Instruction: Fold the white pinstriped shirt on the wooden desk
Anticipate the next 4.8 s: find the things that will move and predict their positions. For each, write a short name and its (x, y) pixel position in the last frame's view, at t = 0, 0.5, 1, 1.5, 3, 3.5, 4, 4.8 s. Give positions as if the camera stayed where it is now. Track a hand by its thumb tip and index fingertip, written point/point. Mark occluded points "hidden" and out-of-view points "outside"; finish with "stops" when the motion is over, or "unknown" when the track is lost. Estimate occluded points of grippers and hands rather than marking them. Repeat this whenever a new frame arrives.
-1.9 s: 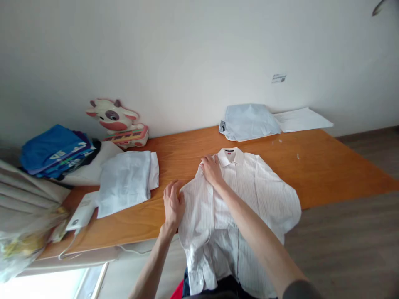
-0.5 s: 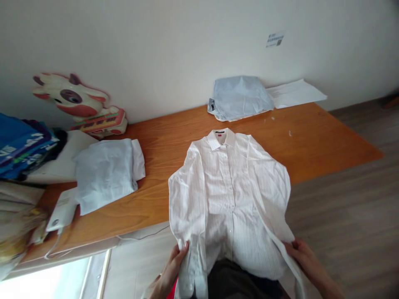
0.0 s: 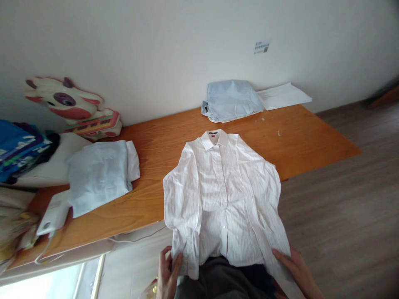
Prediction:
white pinstriped shirt: (224, 198) (224, 198) (224, 197) (223, 196) (227, 216) (220, 173) (219, 175) (217, 174)

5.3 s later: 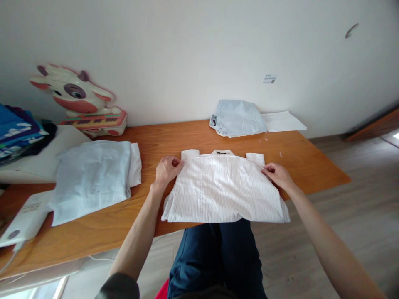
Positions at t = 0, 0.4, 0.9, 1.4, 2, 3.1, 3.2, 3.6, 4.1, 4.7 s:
left hand: (181, 162)/(178, 165) (181, 160)/(178, 160) (180, 162)/(177, 160) (179, 163)/(184, 161) (221, 172)/(222, 160) (201, 175)/(198, 161) (202, 175)/(198, 161) (202, 174)/(198, 160) (198, 172)/(193, 161) (185, 166)/(181, 162)
right hand: (262, 170)/(263, 171) (268, 161)/(269, 159) (263, 162)/(260, 156) (261, 160)/(257, 161) (222, 170)/(218, 158) (244, 172)/(249, 159) (244, 172)/(249, 159) (244, 171)/(248, 158) (248, 170)/(249, 161) (259, 163)/(261, 160)

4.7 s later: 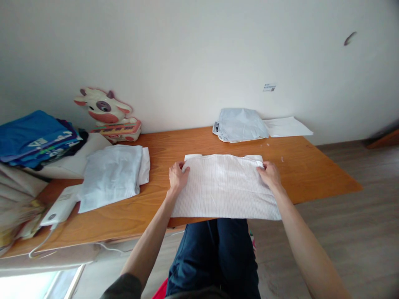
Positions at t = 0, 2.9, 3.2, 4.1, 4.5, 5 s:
white pinstriped shirt: (224, 187) (225, 228) (229, 230) stops
right hand: (259, 167)/(261, 164) (177, 200)/(178, 199) (189, 192)/(194, 194) (217, 196)/(202, 183) stops

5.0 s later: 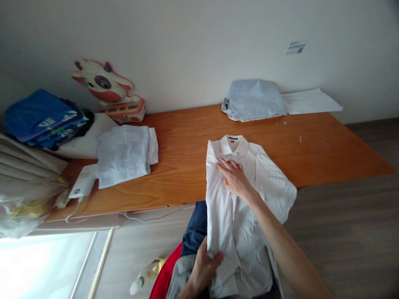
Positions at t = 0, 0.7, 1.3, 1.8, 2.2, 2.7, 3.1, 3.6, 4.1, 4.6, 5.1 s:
white pinstriped shirt: (240, 209) (232, 200) (226, 188) (226, 189) (231, 192) (230, 190) (221, 188) stops
right hand: (225, 178)/(214, 164) (208, 167)/(208, 153) (228, 166)/(223, 156) (272, 232)/(267, 218) (273, 246)/(266, 233) (267, 262)/(268, 234) (242, 269)/(229, 232) (233, 255)/(227, 243) (235, 186)/(232, 172) (236, 161)/(231, 151) (223, 144)/(229, 135)

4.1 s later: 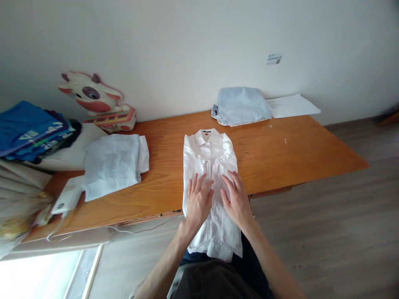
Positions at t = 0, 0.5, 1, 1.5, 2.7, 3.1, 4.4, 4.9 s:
left hand: (210, 191)/(215, 182) (213, 188)/(214, 180) (222, 184)/(222, 170) (202, 168)/(209, 161) (214, 162)/(214, 155) (199, 176)/(198, 172) (185, 247)/(192, 242) (184, 238)/(197, 227)
right hand: (224, 190)/(221, 176) (225, 165)/(220, 155) (213, 149)/(218, 140) (215, 148)/(220, 138) (227, 139)/(226, 140) (217, 165)/(212, 163) (242, 243)/(238, 230) (240, 239)/(228, 226)

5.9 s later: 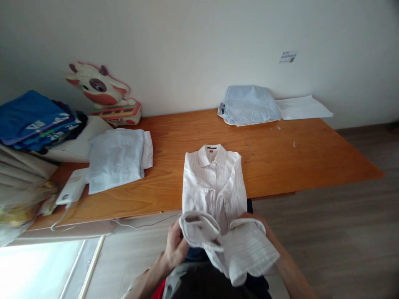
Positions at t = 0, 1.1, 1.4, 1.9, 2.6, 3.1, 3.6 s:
white pinstriped shirt: (216, 203) (212, 177) (211, 179) (214, 182) (231, 206) (247, 221) (256, 225)
left hand: (192, 227)/(194, 225) (187, 185)/(188, 175) (187, 189)/(188, 180) (196, 197)/(198, 185) (218, 236)/(223, 233) (193, 211)/(209, 211) (212, 206)/(216, 202)
right hand: (240, 226)/(239, 228) (237, 182)/(230, 172) (237, 185)/(233, 174) (240, 191)/(239, 178) (253, 226)/(269, 212) (280, 223)/(289, 204) (301, 236)/(305, 213)

